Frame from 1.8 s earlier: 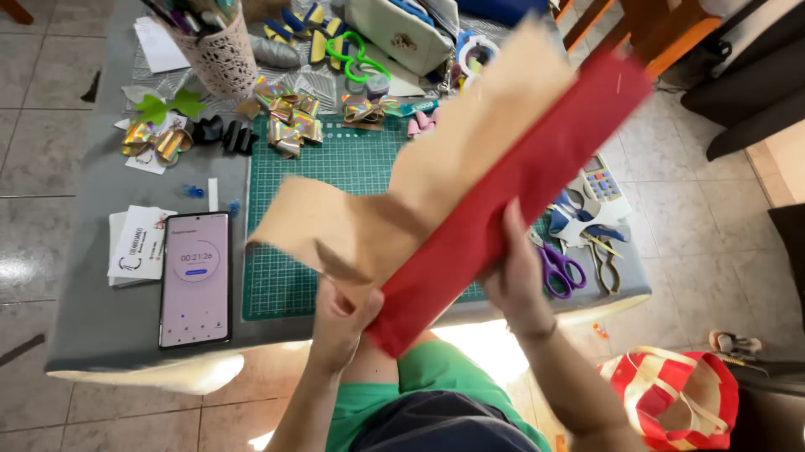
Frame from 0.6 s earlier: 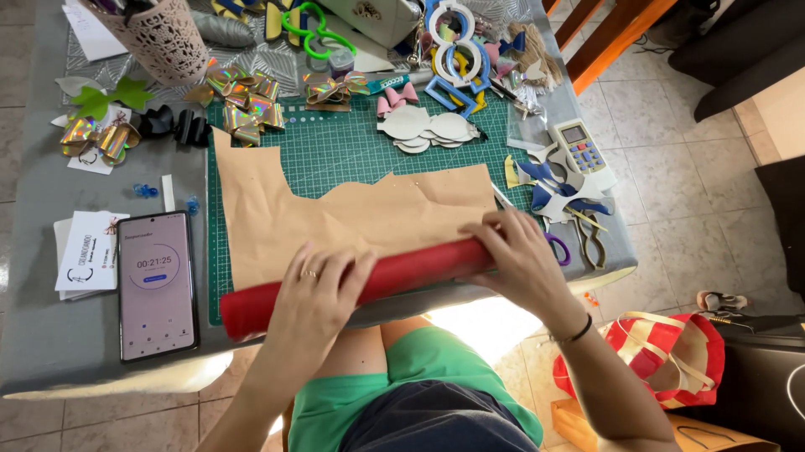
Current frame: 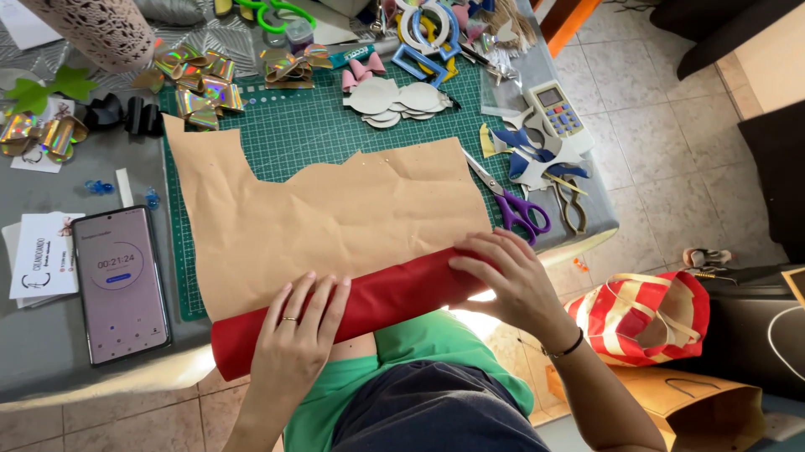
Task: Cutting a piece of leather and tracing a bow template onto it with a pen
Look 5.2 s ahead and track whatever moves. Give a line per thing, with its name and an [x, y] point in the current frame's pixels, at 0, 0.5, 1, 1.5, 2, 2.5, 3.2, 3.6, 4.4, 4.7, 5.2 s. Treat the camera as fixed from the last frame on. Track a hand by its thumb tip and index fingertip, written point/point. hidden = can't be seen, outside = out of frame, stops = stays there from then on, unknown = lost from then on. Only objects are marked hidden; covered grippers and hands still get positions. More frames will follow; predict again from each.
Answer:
red leather roll with tan backing: [342, 251] [344, 225] [356, 216] [348, 250] [329, 276] [363, 188] [349, 211] [345, 207] [328, 222] [327, 229] [323, 228]
purple-handled scissors: [506, 198] [506, 198] [506, 198] [506, 198] [506, 198] [506, 198] [506, 198] [497, 204] [514, 201] [514, 341] [371, 396]
left hand: [324, 308]/[344, 280] [323, 260]/[302, 221] [354, 240]/[338, 210] [337, 302]/[356, 296] [361, 347]/[383, 328] [305, 263]/[346, 263] [346, 142]/[358, 148] [310, 190]/[328, 165] [316, 356]/[326, 351] [319, 357]/[327, 351] [329, 357]/[338, 354]
right hand: [443, 304]/[452, 261] [465, 189]/[466, 135] [514, 158]/[474, 139] [499, 231]/[484, 230] [444, 252]/[444, 209] [517, 283]/[523, 276] [387, 318]/[393, 316] [504, 241]/[504, 231] [523, 240]/[532, 204] [505, 339]/[505, 349] [375, 433]/[396, 407]

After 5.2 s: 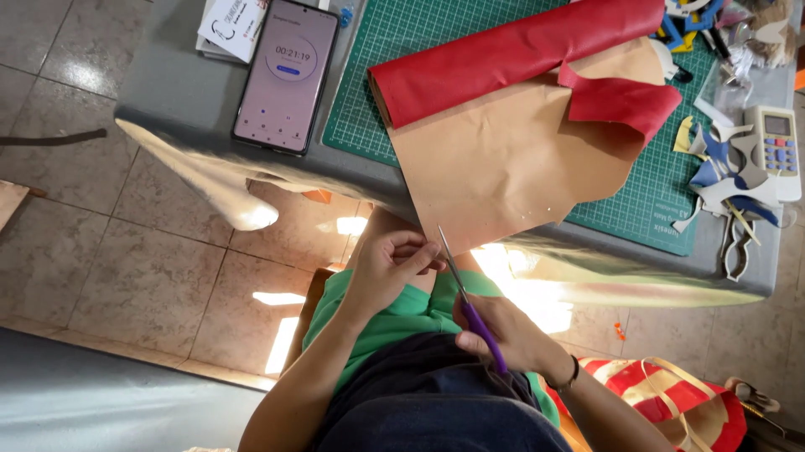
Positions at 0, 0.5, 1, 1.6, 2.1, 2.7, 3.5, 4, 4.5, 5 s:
red leather roll with tan backing: [509, 119] [509, 122] [510, 122] [514, 128] [517, 132] [519, 131] [528, 130] stops
purple-handled scissors: [468, 304] [463, 294] [465, 287] [472, 294] [474, 288] [475, 281] [472, 269] [474, 263] [473, 260] [485, 276]
thin tan leather strip: hidden hidden hidden hidden hidden hidden [459, 272] [464, 277] [462, 273] [436, 238]
left hand: [439, 248]/[443, 253] [443, 246]/[439, 248] [452, 255]/[445, 258] [439, 241]/[432, 233] [445, 243]/[440, 244] [454, 250]/[445, 258] [440, 236]/[434, 237] [451, 241]/[445, 248] [453, 246]/[443, 255] [424, 212]/[423, 213]
right hand: [455, 338]/[468, 332] [445, 327]/[462, 328] [446, 321]/[464, 325] [455, 328]/[474, 335] [458, 324]/[479, 328] [457, 315]/[482, 321] [456, 307]/[490, 316] [459, 297]/[487, 310] [455, 295]/[480, 306] [477, 308]/[506, 317]

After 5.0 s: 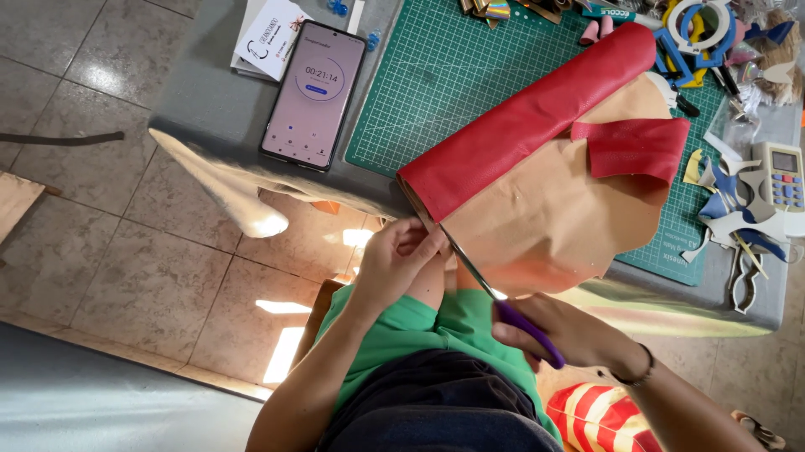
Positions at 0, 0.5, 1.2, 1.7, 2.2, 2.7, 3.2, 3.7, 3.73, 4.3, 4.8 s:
red leather roll with tan backing: [547, 169] [546, 169] [530, 139] [510, 147] [502, 163] [518, 144] [518, 144] [517, 171] [512, 169] [547, 134] [463, 221]
purple-handled scissors: [498, 301] [564, 280] [523, 214] [489, 193] [481, 196] [504, 245] [687, 330] [762, 264] [762, 260] [748, 252] [748, 252]
thin tan leather strip: [449, 261] [437, 240] [440, 248] [437, 250] [420, 257] [430, 286] [607, 286] [780, 171] stops
left hand: [442, 237]/[440, 237] [431, 224]/[402, 216] [435, 226]/[412, 219] [423, 230]/[395, 230] [420, 233]/[381, 223] [422, 291]/[413, 281] [727, 231]/[727, 231] [636, 67]/outside [628, 74]/outside [672, 34]/outside [385, 279]/[364, 245]
right hand: [491, 334]/[518, 344] [565, 328]/[610, 300] [540, 255]/[567, 220] [510, 216]/[531, 197] [502, 231]/[520, 192] [542, 281]/[504, 254] [643, 355]/[666, 344] [755, 311]/[790, 269] [754, 306]/[785, 266] [562, 305]/[566, 268] [690, 210]/[703, 200]

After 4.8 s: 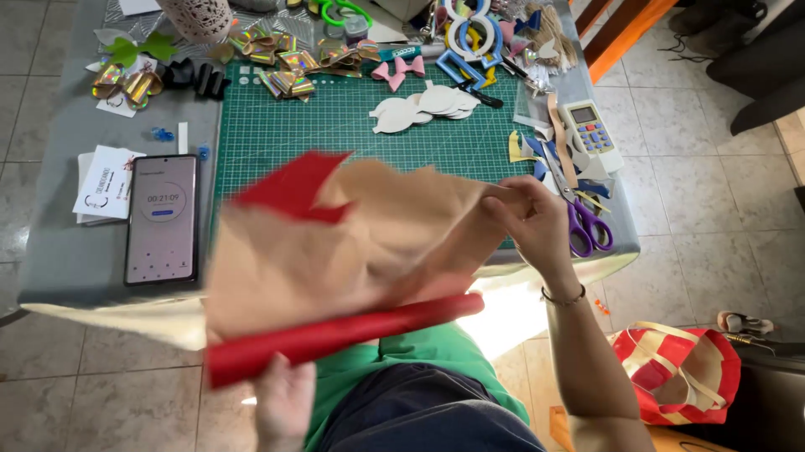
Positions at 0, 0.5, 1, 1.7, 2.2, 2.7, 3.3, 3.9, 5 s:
red leather roll with tan backing: [346, 270] [358, 320] [360, 339] [361, 263] [356, 256] [328, 245] [328, 236] [331, 245] [332, 242]
blue bow template: [473, 31] [473, 31] [473, 31] [473, 31] [473, 31] [473, 31] [478, 33] [440, 107] [423, 179]
left hand: [280, 356]/[255, 331] [257, 374]/[176, 365] [286, 366]/[309, 333] [304, 198]/[285, 176] [304, 251]/[302, 207] [422, 252]/[423, 203] [427, 247]/[430, 196] [425, 241]/[396, 206] [391, 206]/[375, 168]
right hand: [488, 201]/[498, 188] [455, 247]/[455, 242] [466, 308]/[470, 303] [436, 181]/[443, 170] [436, 177]/[447, 174] [434, 179]/[452, 170] [503, 41]/[498, 38] [483, 107]/[485, 91] [445, 209]/[458, 146]

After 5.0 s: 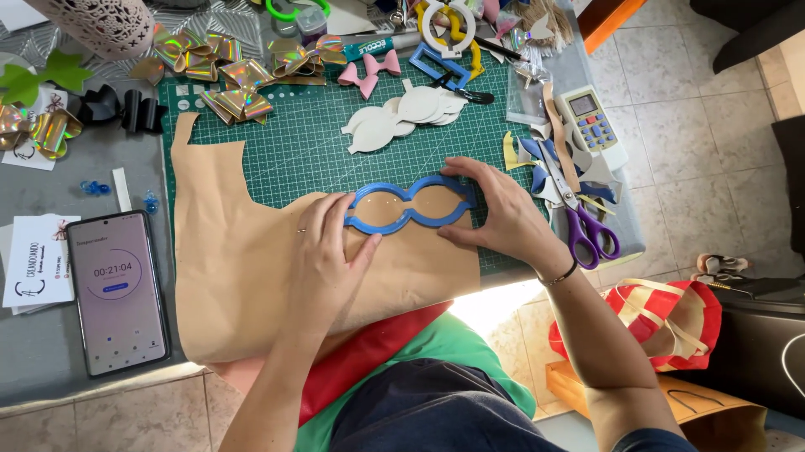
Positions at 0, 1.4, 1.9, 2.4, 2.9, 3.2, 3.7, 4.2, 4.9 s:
black pen: [498, 49] [498, 49] [498, 49] [498, 49] [498, 49] [495, 48] [494, 130] [388, 202] [379, 207]
left hand: [377, 237]/[353, 197] [376, 234]/[352, 197] [376, 237]/[352, 199] [388, 236]/[378, 187] [385, 239]/[379, 187] [383, 237]/[377, 187] [389, 245]/[375, 186] [382, 239]/[370, 190] [383, 240]/[365, 193]
right hand: [438, 235]/[446, 163] [435, 237]/[455, 172] [435, 237]/[456, 179] [436, 240]/[459, 187] [494, 109]/[499, 87] [506, 51]/[507, 45] [460, 156]/[471, 136] [359, 209]/[375, 201] [349, 216]/[365, 206]

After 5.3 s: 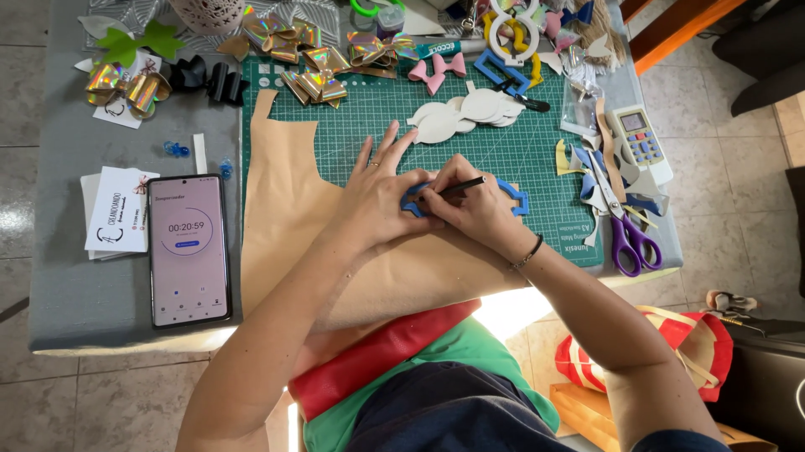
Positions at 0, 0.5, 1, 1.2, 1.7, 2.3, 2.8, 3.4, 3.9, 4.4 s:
black pen: [455, 188] [467, 185] [487, 162] [490, 162] [495, 163] [466, 173] [460, 180] [502, 195] [516, 187] [534, 172]
right hand: [423, 197]/[440, 191] [440, 200]/[454, 193] [460, 189]/[470, 180] [465, 188]/[473, 178] [470, 184]/[480, 176] [437, 187]/[447, 176] [430, 191]/[445, 181] [470, 195]/[486, 189] [483, 193]/[497, 189] [502, 180]/[515, 175]

